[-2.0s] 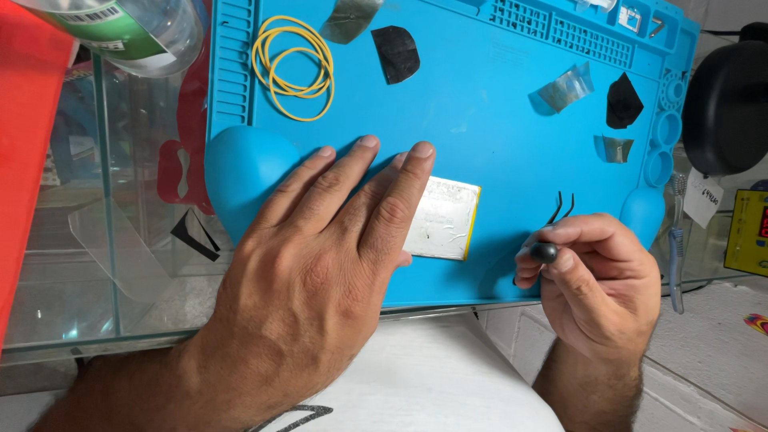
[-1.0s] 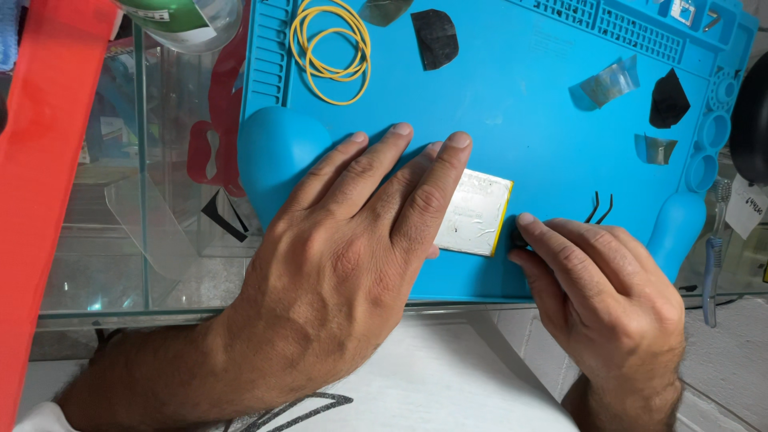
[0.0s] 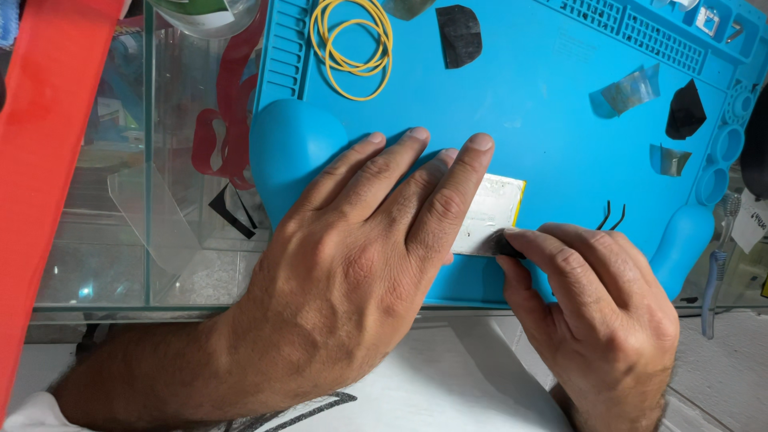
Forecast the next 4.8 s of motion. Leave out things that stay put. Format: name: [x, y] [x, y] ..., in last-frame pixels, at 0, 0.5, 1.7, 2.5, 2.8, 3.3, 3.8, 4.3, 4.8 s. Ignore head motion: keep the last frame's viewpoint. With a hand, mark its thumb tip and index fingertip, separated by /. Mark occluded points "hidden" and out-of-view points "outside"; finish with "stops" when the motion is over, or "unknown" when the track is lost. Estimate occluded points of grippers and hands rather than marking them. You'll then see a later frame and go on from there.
small black rubbery lump: [509, 245] [515, 244] [578, 218] [528, 217] [518, 211] [536, 206] [507, 184] [493, 183] [541, 234]
left hand: [462, 223]/[484, 151] [452, 222]/[484, 153] [442, 223]/[480, 156] [456, 221]/[480, 160] [451, 219]/[478, 160] [450, 225]/[475, 160] [435, 225]/[469, 150] [434, 220]/[467, 149] [444, 273]/[462, 157]
right hand: [511, 255]/[515, 241] [511, 251]/[521, 236] [567, 217]/[586, 213] [535, 227]/[541, 210] [522, 223]/[529, 205] [538, 209]/[548, 199] [508, 191]/[520, 176] [498, 197]/[515, 182] [544, 240]/[556, 227]

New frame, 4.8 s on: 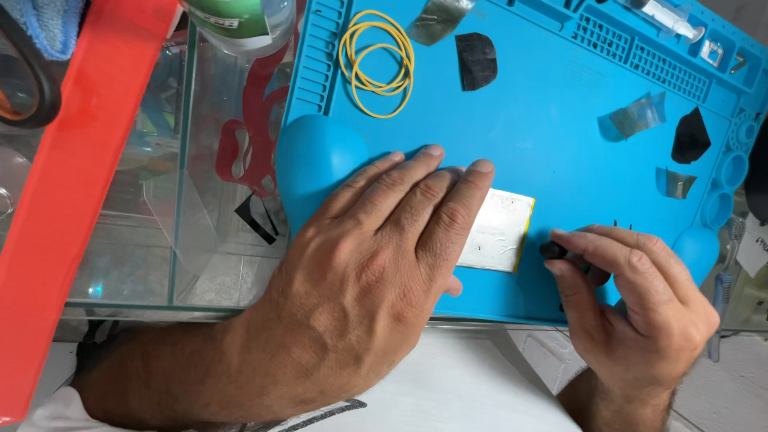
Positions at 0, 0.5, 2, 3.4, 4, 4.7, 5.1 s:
small black rubbery lump: [553, 251] [498, 273] [537, 264] [491, 223] [543, 228] [599, 234] [679, 251]
left hand: [459, 285]/[483, 175] [465, 229]/[496, 166] [461, 282]/[517, 168] [474, 236]/[529, 136] [478, 218]/[514, 137] [467, 228]/[511, 152] [469, 286]/[482, 300]
right hand: [555, 257]/[567, 245] [499, 283]/[510, 268] [538, 270]/[550, 255] [490, 233]/[501, 215] [480, 234]/[492, 218] [600, 236]/[614, 225] [680, 261]/[692, 239]

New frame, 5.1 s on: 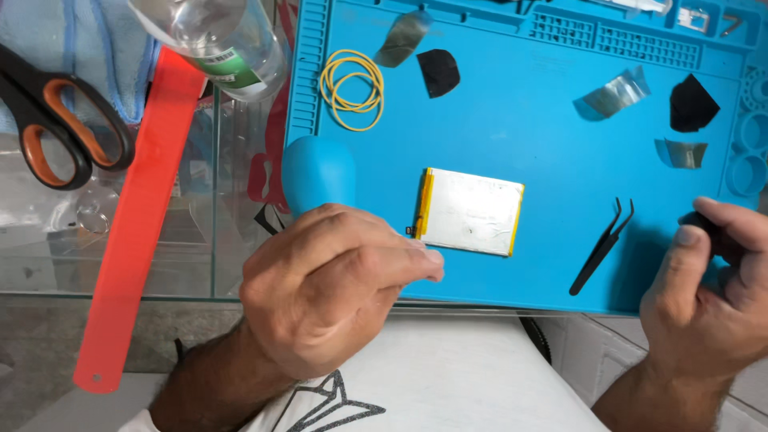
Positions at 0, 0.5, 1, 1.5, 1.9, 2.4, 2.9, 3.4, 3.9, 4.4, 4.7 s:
small black rubbery lump: [696, 224] [676, 217] [621, 210] [565, 203] [541, 194] [531, 192] [576, 202] [673, 221] [657, 218] stops
left hand: [423, 256]/[435, 266] [377, 348]/[407, 368] [493, 428]/[428, 395] [499, 279]/[509, 156] [495, 238]/[506, 157] [482, 233]/[504, 156] [479, 236]/[502, 164] [506, 283]/[523, 185] [510, 268]/[537, 198] [512, 257]/[537, 206] [516, 256]/[531, 211]
right hand: [698, 234]/[709, 210] [665, 220]/[680, 211] [653, 248]/[615, 225] [572, 210]/[575, 197] [550, 200]/[556, 192] [538, 193]/[542, 191] [584, 202]/[591, 195] [673, 226]/[689, 217] [652, 219]/[668, 217] stops

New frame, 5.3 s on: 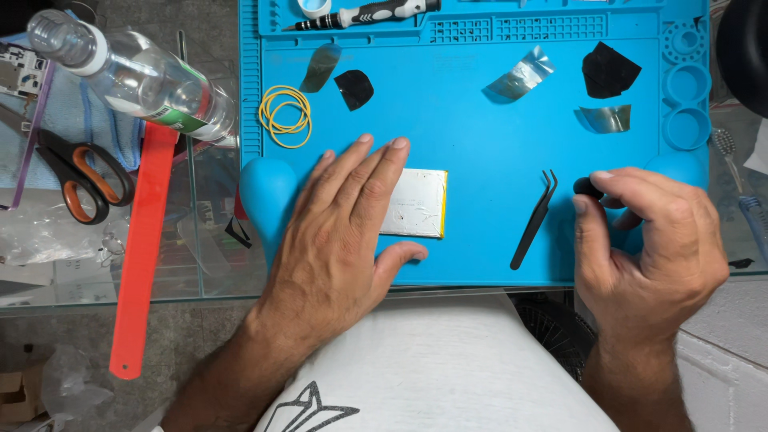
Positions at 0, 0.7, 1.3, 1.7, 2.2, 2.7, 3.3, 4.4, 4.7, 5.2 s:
silver phone battery with yellow edges: [406, 202] [362, 225] [315, 221] [326, 226] [366, 194] [376, 203] [380, 222] [379, 207] [380, 203] [381, 213]
small black rubbery lump: [587, 188] [572, 190] [621, 211] [695, 209] [729, 221] hidden hidden hidden hidden hidden
left hand: [429, 259]/[404, 155] [358, 282]/[337, 183] [253, 233]/[343, 202] [274, 239]/[350, 194] [321, 204]/[375, 168] [329, 211]/[393, 183] [350, 232]/[402, 197] [333, 203]/[389, 187] [330, 202]/[385, 185] [326, 208]/[397, 201]
right hand: [585, 189]/[600, 187] [572, 191]/[580, 188] [618, 210]/[632, 183] [695, 216]/[714, 227] [736, 221]/[755, 222] [635, 194]/[643, 194] [387, 197]/[400, 172] [395, 322]/[360, 243] [387, 307]/[353, 251] [514, 218]/[530, 263]

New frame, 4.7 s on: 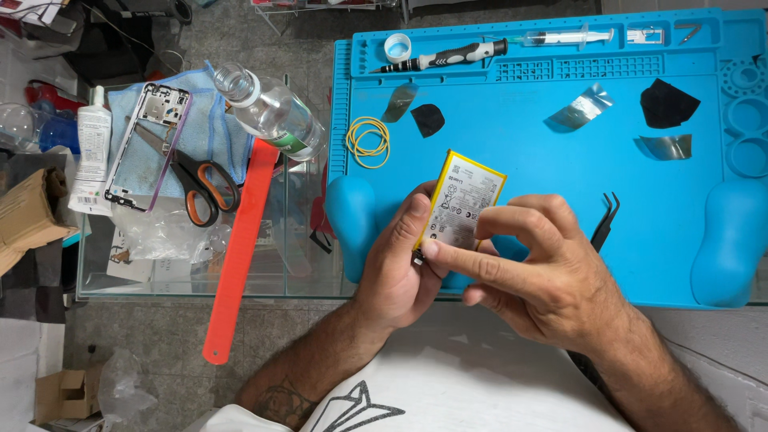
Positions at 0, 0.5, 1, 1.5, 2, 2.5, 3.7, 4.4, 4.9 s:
silver phone battery with yellow edges: [463, 209] [465, 217] [472, 312] [484, 354] [447, 424] [239, 234] [256, 234] [258, 260] hidden
left hand: [419, 207]/[465, 194] [418, 211]/[478, 208] [456, 295]/[498, 281] outside/[446, 298] outside/[426, 393] [284, 265]/[218, 245] [292, 242]/[223, 228] [444, 426]/[430, 403] outside
right hand: [475, 300]/[444, 248] [598, 221]/[612, 266] [516, 308]/[489, 294] [492, 361]/[499, 313] outside/[453, 346] [557, 395]/[554, 412] [564, 429]/outside [490, 373]/[457, 375] outside

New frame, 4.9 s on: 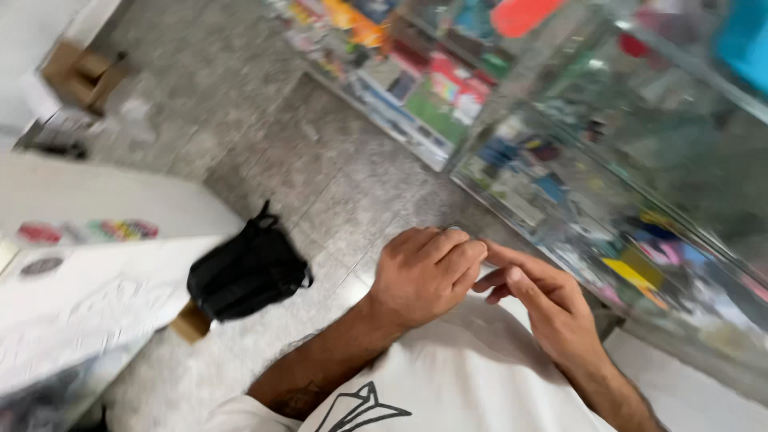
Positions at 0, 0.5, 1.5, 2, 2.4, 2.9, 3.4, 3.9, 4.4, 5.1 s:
left hand: [477, 253]/[482, 256] [297, 349]/[294, 362] [114, 368]/[116, 371] [192, 399]/[194, 408] [156, 386]/[164, 382] [129, 401]/[140, 391] [118, 381]/[109, 397] [262, 391]/[252, 384] [228, 424]/[221, 424] outside
right hand: [517, 278]/[489, 253] [416, 297]/[420, 312] [147, 233]/[153, 246] [226, 219]/[239, 218] [322, 249]/[330, 253] [365, 290]/[376, 287] outside outside outside outside

